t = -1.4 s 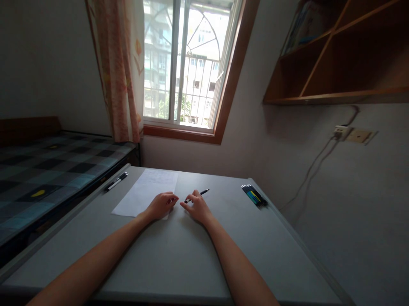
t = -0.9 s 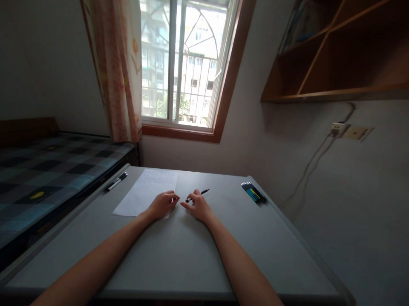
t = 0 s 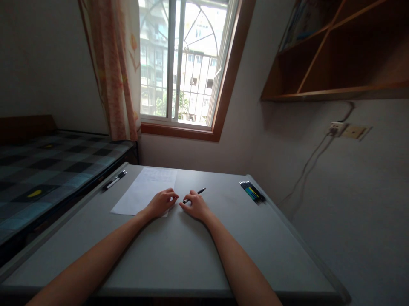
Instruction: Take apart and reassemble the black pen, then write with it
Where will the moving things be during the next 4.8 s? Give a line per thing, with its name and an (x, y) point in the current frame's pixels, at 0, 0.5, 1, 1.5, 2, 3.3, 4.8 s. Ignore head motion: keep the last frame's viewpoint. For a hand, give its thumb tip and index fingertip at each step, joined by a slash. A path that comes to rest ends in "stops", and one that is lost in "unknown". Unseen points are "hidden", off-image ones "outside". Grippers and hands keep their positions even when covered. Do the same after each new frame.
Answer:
black pen: (194, 196) (195, 196) (195, 195) (196, 195) (196, 194) (212, 186) (202, 191)
white sheet of paper: (150, 190) (150, 190) (150, 190) (150, 190) (159, 192) (191, 205) (198, 211)
left hand: (176, 199)/(179, 201) (177, 199)/(179, 201) (176, 197)/(180, 197) (153, 186)/(149, 177) (155, 188)/(151, 185) (172, 203)/(175, 194) (177, 209)/(180, 197)
right hand: (181, 205)/(183, 203) (179, 205)/(184, 204) (181, 203)/(183, 203) (181, 204)/(184, 204) (181, 203)/(185, 202) (210, 181)/(206, 179) (195, 189)/(192, 192)

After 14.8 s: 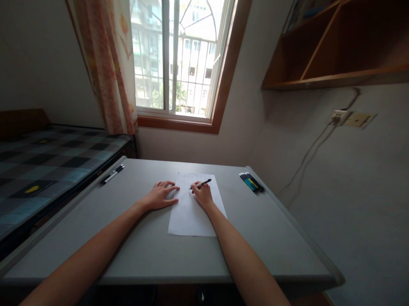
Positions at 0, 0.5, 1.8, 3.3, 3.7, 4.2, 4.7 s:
black pen: (201, 184) (199, 186) (204, 183) (204, 182) stops
right hand: (194, 185)/(191, 189) (192, 187)/(190, 190) (197, 185)/(194, 189) (198, 186)/(195, 192) (198, 186)/(196, 191) (200, 177)/(202, 178) (204, 178)/(204, 177)

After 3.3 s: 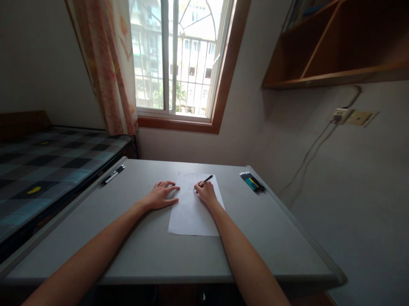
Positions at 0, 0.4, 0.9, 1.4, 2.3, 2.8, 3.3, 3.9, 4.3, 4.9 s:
right hand: (198, 186)/(196, 192) (198, 186)/(196, 191) (201, 177)/(203, 178) (205, 178)/(205, 177) (199, 177)/(204, 178) (197, 178)/(204, 180) stops

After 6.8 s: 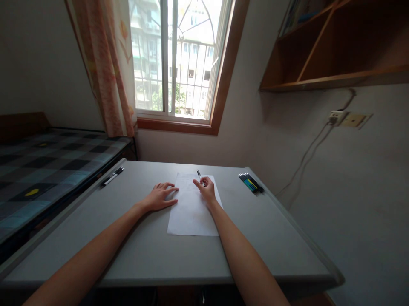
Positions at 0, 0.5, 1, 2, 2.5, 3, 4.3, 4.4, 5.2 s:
black pen: (201, 178) (200, 179) (200, 178) (218, 173) (247, 184) (247, 187) stops
white sheet of paper: (197, 203) (197, 203) (197, 203) (197, 203) (197, 203) (197, 203) (182, 195) (178, 192) (159, 193)
left hand: (176, 201)/(180, 191) (176, 201)/(179, 190) (176, 201)/(179, 190) (176, 201)/(179, 190) (176, 201)/(178, 190) (176, 200)/(178, 190) (166, 190)/(170, 186) (162, 187)/(165, 185) (135, 178)/(127, 178)
right hand: (194, 181)/(201, 183) (195, 180)/(201, 184) (200, 177)/(200, 182) (220, 176)/(220, 174) (247, 185)/(248, 185) (246, 187)/(248, 186) (198, 180)/(199, 182) (194, 182)/(195, 184) (178, 196)/(178, 185)

